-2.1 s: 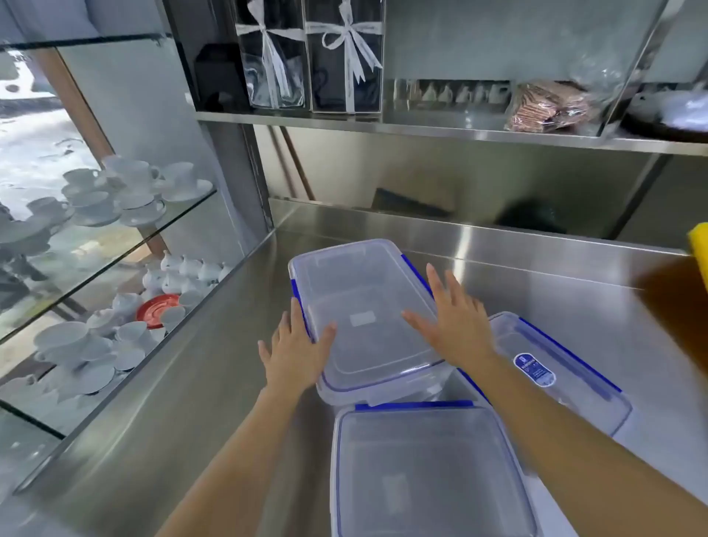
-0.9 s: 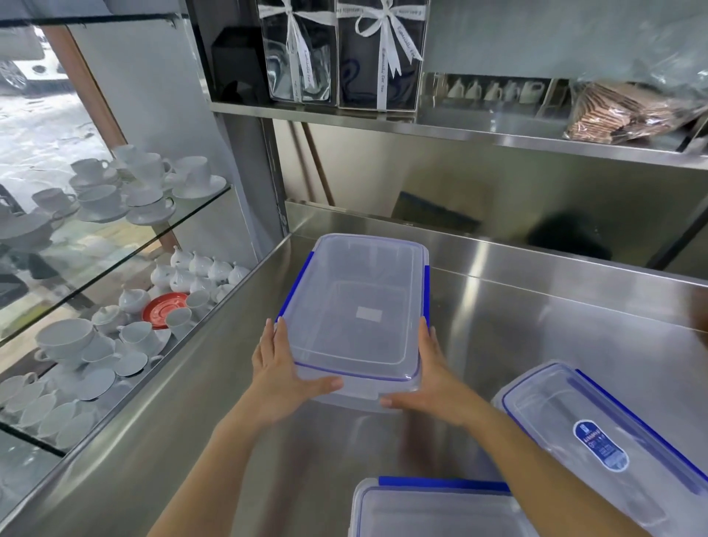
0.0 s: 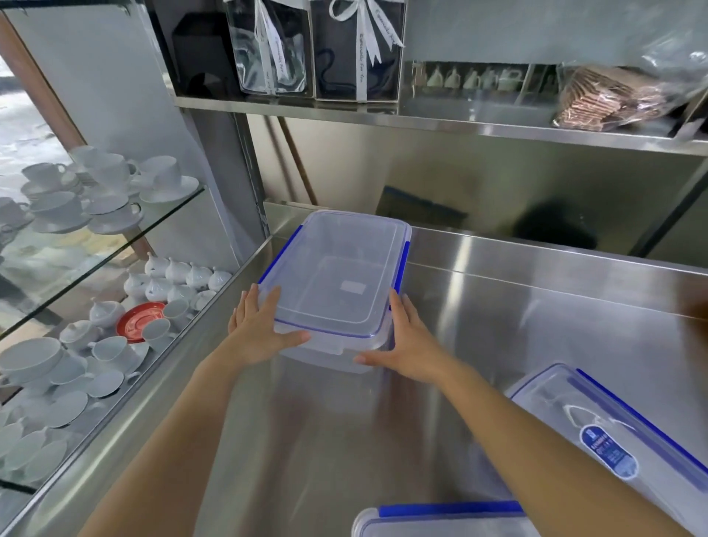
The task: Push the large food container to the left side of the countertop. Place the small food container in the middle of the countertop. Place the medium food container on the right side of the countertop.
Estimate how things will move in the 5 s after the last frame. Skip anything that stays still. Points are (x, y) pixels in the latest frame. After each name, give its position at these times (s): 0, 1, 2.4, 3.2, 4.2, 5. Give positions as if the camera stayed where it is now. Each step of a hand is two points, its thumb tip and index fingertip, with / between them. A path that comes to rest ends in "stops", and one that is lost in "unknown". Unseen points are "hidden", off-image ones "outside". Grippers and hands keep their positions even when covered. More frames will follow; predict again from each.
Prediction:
small clear food container with blue label: (611, 454) (598, 448) (468, 291) stops
medium clear food container with blue clips: (442, 523) (442, 523) (442, 523) (442, 523) (464, 456) (559, 430)
left hand: (311, 330)/(280, 283) (554, 419)/(516, 398) (469, 339)/(433, 287) (472, 475)/(446, 424) outside/(474, 464) outside/(560, 461)
right hand: (351, 356)/(391, 281) (609, 416)/(643, 427) (478, 341)/(497, 292) (480, 473)/(468, 422) (540, 535)/(555, 481) outside/(659, 465)

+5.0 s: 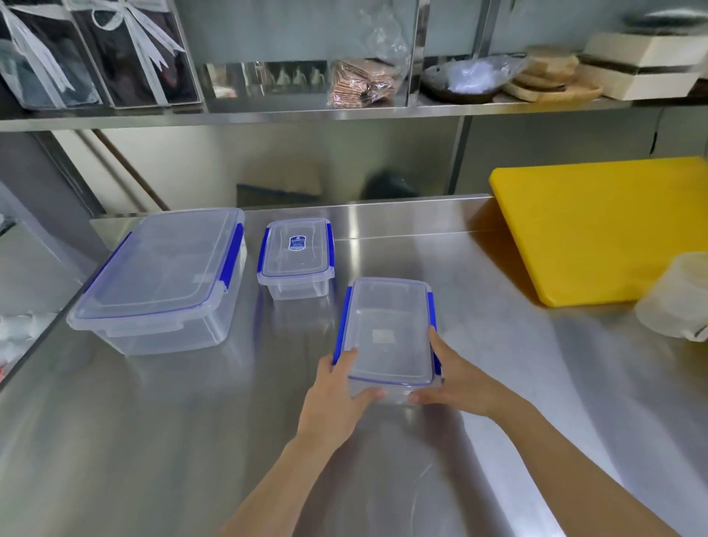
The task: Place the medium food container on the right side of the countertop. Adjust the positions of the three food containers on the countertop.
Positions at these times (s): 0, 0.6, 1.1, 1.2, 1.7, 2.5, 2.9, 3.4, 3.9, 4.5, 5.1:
large clear food container with blue clips: (164, 277) (164, 277) (164, 277) (164, 277) (164, 277) (164, 277) (164, 277) (164, 277) (164, 277) (184, 277) (206, 273)
small clear food container with blue label: (297, 255) (297, 255) (297, 255) (297, 255) (297, 255) (297, 255) (312, 253) (342, 248) stops
medium clear food container with blue clips: (387, 335) (386, 273) (381, 255) (382, 255) (436, 251) (461, 250) stops
left hand: (385, 386)/(355, 344) (383, 296)/(366, 274) (378, 271)/(361, 252) (379, 270)/(361, 253) (438, 267)/(419, 250) (294, 247)/(273, 243) (296, 260)/(286, 256) (328, 254)/(310, 254) (251, 230)/(237, 221) (126, 277)/(102, 284) (149, 281)/(121, 286)
right hand: (402, 405)/(410, 322) (409, 298)/(410, 266) (402, 275)/(404, 246) (402, 275)/(403, 246) (458, 271)/(455, 247) (382, 246)/(390, 228) (315, 270)/(331, 242) (353, 265)/(363, 239) (327, 251)/(341, 231) (195, 282)/(219, 271) (227, 281)/(246, 271)

